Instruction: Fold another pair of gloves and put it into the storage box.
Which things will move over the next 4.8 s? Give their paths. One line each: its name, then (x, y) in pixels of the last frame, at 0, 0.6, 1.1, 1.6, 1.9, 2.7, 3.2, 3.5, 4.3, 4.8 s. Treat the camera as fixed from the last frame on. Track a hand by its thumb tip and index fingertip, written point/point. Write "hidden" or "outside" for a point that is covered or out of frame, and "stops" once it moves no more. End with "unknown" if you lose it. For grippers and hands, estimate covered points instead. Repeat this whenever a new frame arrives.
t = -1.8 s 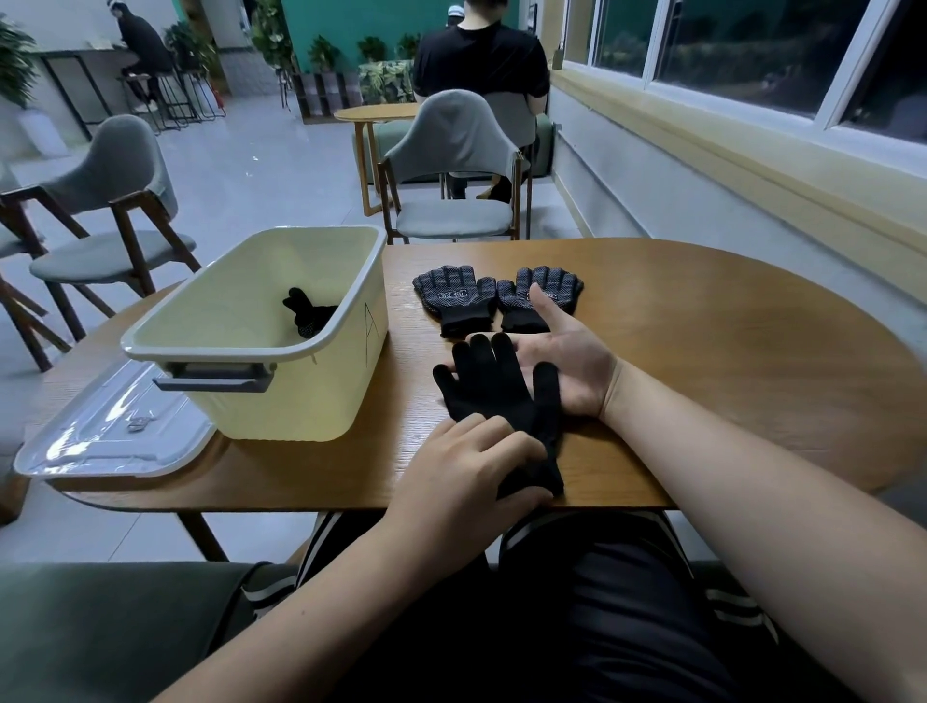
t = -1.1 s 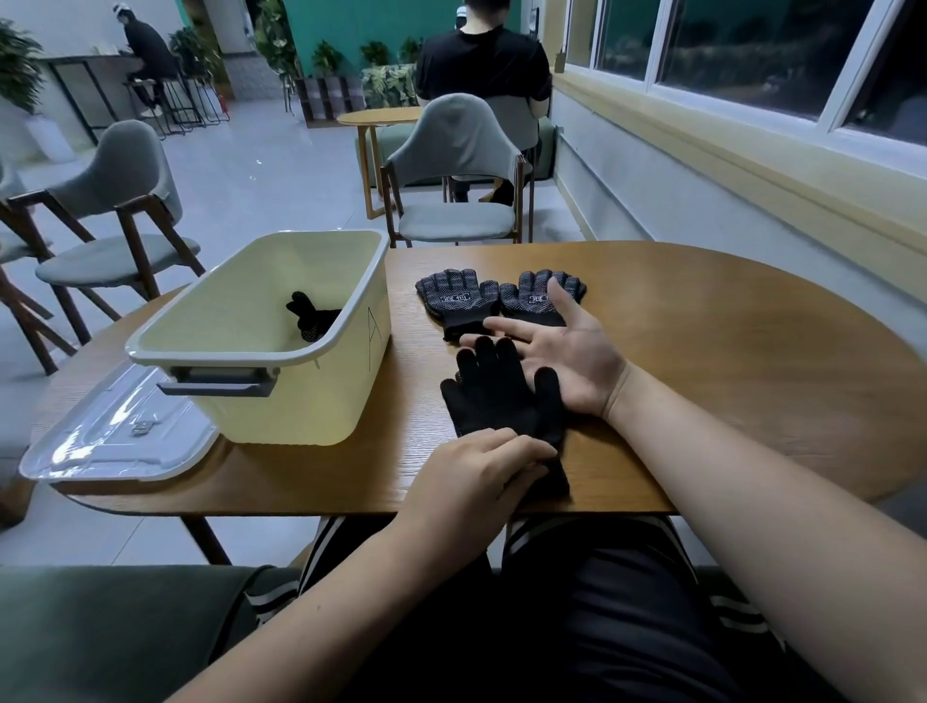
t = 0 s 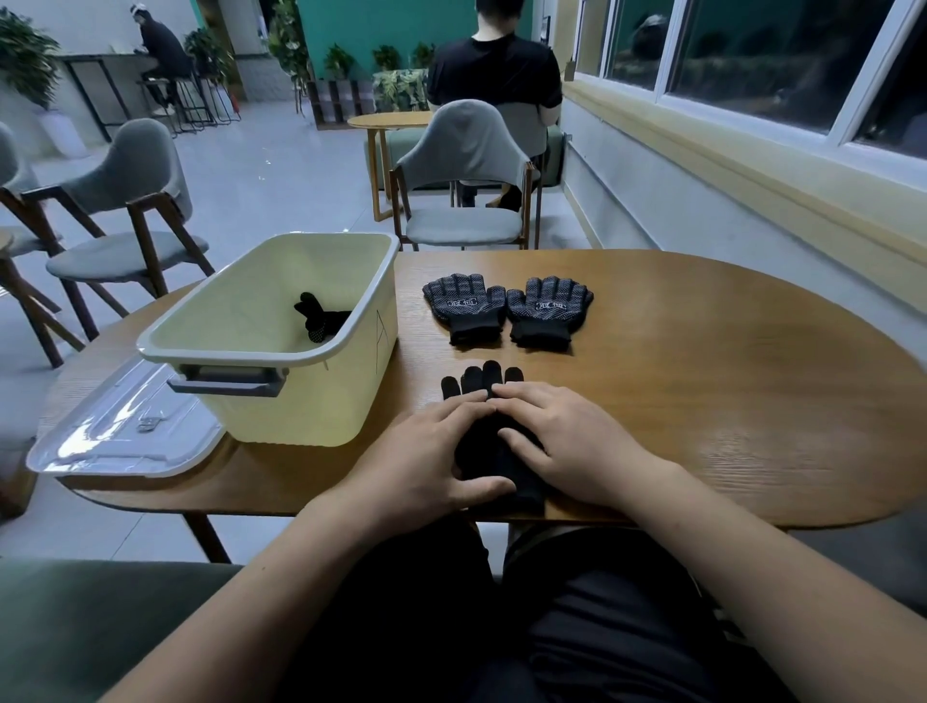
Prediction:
pair of black knit gloves: (490, 442) (489, 442) (492, 436) (491, 432) (487, 431) (479, 424) (477, 422) (478, 422) (478, 419) (477, 411)
left hand: (511, 482)/(501, 398) (516, 469)/(490, 396) (500, 455)/(477, 388) (502, 527)/(500, 487) (492, 515)/(493, 491) (476, 473)/(484, 463) (476, 473)/(488, 464) (483, 488)/(489, 452) (475, 448)/(457, 395) (468, 459)/(477, 452)
right hand: (506, 431)/(491, 402) (505, 428)/(491, 402) (515, 413)/(501, 372) (516, 479)/(508, 464) (501, 523)/(494, 483) (506, 465)/(509, 468) (530, 455)/(509, 466) (509, 481)/(511, 470) (502, 444)/(509, 442) (519, 447)/(498, 452)

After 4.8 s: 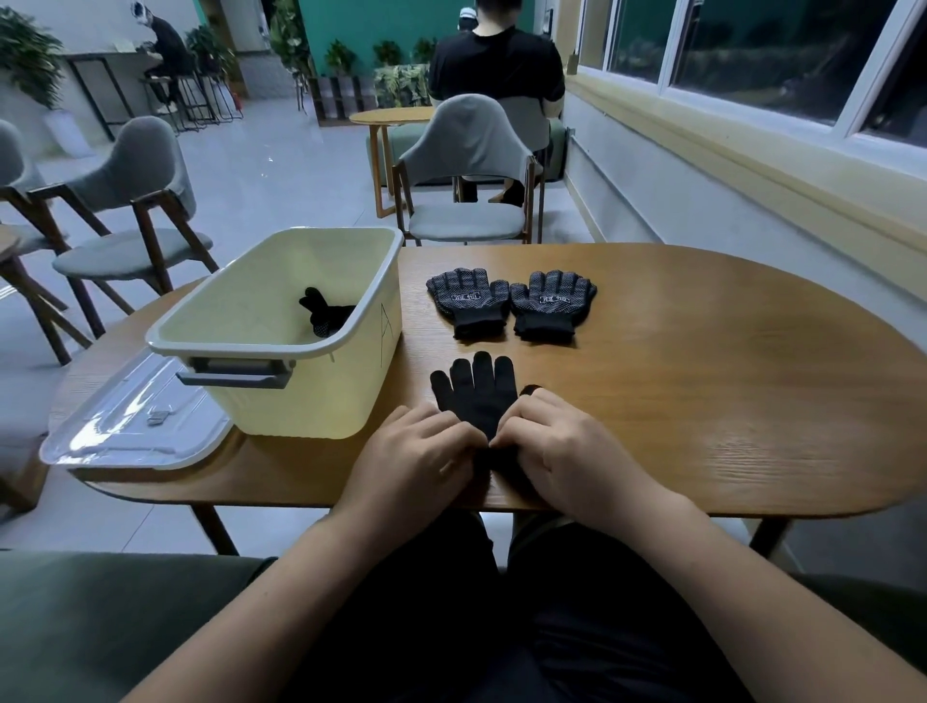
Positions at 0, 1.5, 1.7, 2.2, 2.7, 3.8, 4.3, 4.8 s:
pair of black knit gloves: (481, 403) (487, 407) (489, 409) (484, 416) (490, 419) (491, 432) stops
left hand: (473, 451)/(481, 444) (464, 429)/(463, 426) (474, 448)/(480, 430) (479, 442)/(477, 427) (477, 452)/(479, 425) (474, 442)/(479, 424) stops
right hand: (523, 439)/(502, 444) (502, 442)/(492, 428) (507, 437)/(496, 427) (503, 444)/(491, 422) (506, 434)/(499, 423) (506, 446)/(499, 419) (502, 443)/(499, 416) (506, 438)/(499, 413)

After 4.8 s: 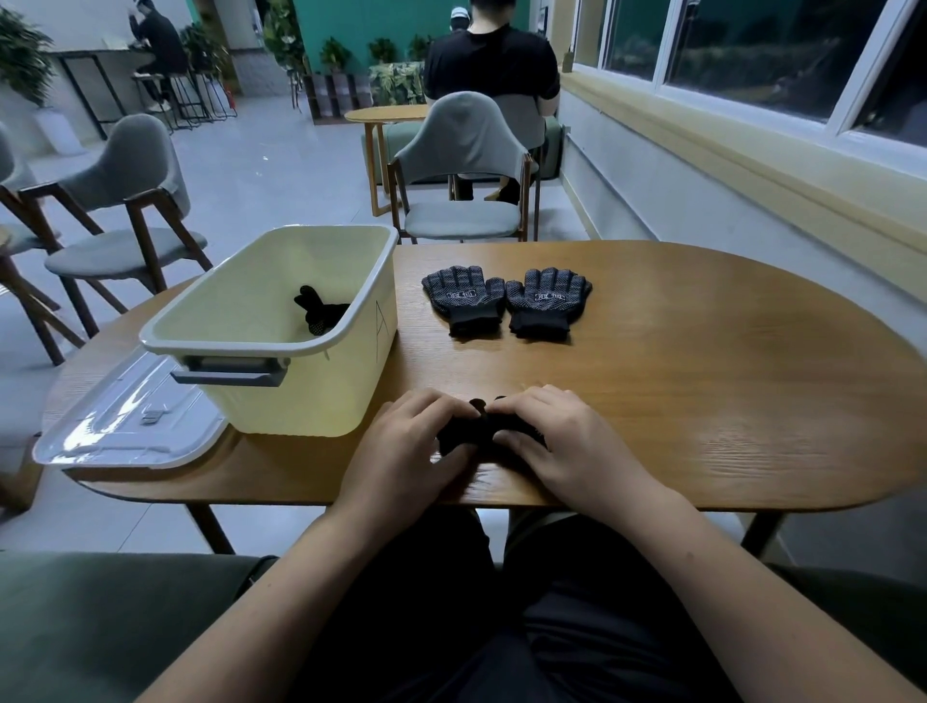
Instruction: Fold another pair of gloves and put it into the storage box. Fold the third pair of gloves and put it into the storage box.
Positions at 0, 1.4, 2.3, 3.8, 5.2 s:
pair of black knit gloves: (484, 429) (490, 410) (374, 231) (342, 324) (329, 329)
left hand: (467, 445)/(470, 415) (478, 415)/(475, 379) (360, 249)/(376, 217) (337, 331)/(334, 305) (470, 337)/(468, 324)
right hand: (502, 434)/(494, 410) (508, 420)/(500, 385) (395, 246)/(388, 217) (348, 232)/(348, 237) (487, 319)/(483, 322)

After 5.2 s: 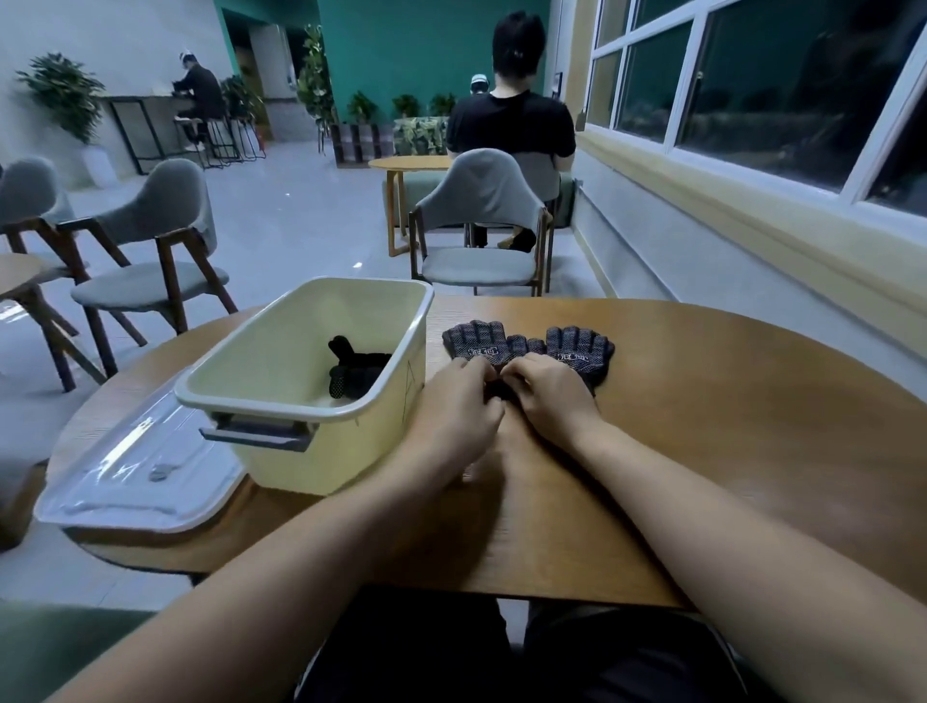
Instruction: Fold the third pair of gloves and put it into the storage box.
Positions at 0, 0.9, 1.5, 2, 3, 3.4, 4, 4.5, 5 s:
black dotted grip glove: (479, 349) (484, 361) (485, 363) (502, 390) (523, 464) (544, 467) stops
black dotted grip glove: (577, 354) (577, 354) (577, 354) (577, 354) (577, 354) (577, 354) (571, 357) (568, 364) (580, 323)
left hand: (496, 399)/(493, 385) (495, 406)/(476, 371) (495, 410)/(487, 380) (488, 415)/(483, 410) (469, 401)/(482, 378) (504, 404)/(488, 413) (507, 424)/(498, 431) (512, 429)/(501, 437) (514, 409)/(512, 410)
right hand: (510, 379)/(507, 381) (505, 379)/(508, 378) (516, 395)/(513, 385) (520, 428)/(523, 422) (532, 447)/(546, 467) (554, 395)/(562, 390) (561, 382)/(563, 389) (599, 346)/(590, 355) (606, 295)/(596, 309)

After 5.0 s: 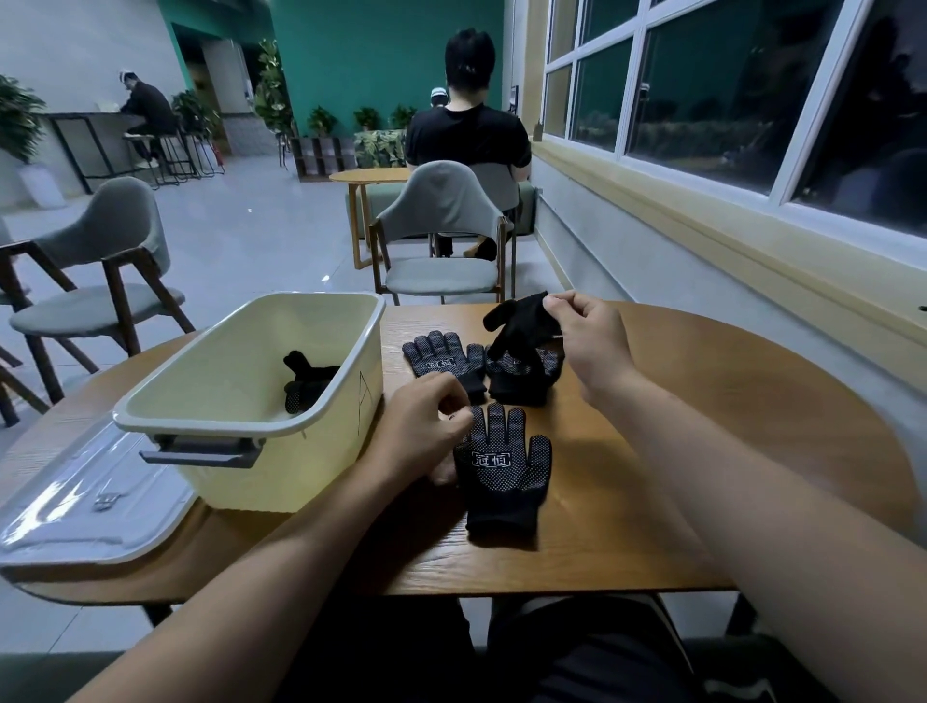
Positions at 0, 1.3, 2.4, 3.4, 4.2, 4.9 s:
black dotted grip glove: (523, 328) (456, 335) (500, 432) (501, 452) (491, 470) (483, 493)
left hand: (466, 414)/(464, 415) (475, 308)/(478, 290) (519, 493)/(525, 481) (510, 513)/(517, 502) (499, 512)/(499, 468) (490, 413)/(485, 403)
right hand: (548, 299)/(540, 313) (495, 300)/(430, 385) (545, 333)/(475, 370) (536, 342)/(502, 369) (511, 499)/(507, 457) (508, 532)/(534, 514)

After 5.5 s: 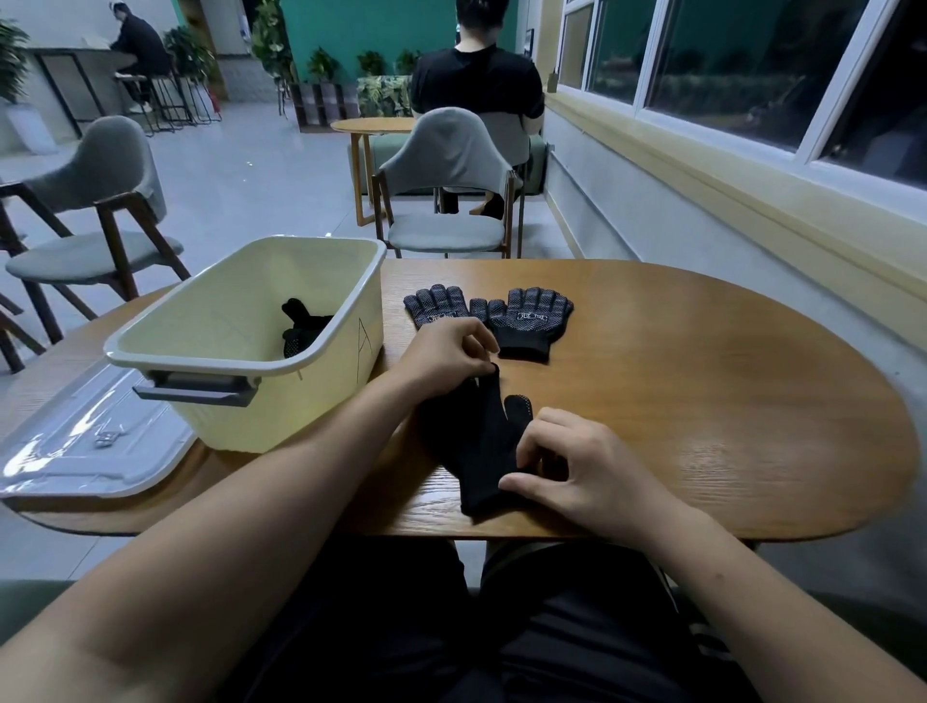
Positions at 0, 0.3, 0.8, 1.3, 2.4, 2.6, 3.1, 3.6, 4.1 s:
left hand: (489, 374)/(493, 354) (478, 361)/(474, 352) (460, 375)/(453, 372) (468, 360)/(458, 358) (452, 369)/(445, 362) (433, 375)/(428, 364) (441, 382)/(440, 376) (446, 382)/(440, 370) (428, 369)/(439, 366)
right hand: (505, 482)/(531, 469) (506, 481)/(532, 468) (506, 484)/(532, 474) (505, 484)/(532, 475) (506, 484)/(532, 476) (506, 485)/(531, 475) (503, 483)/(498, 458) stops

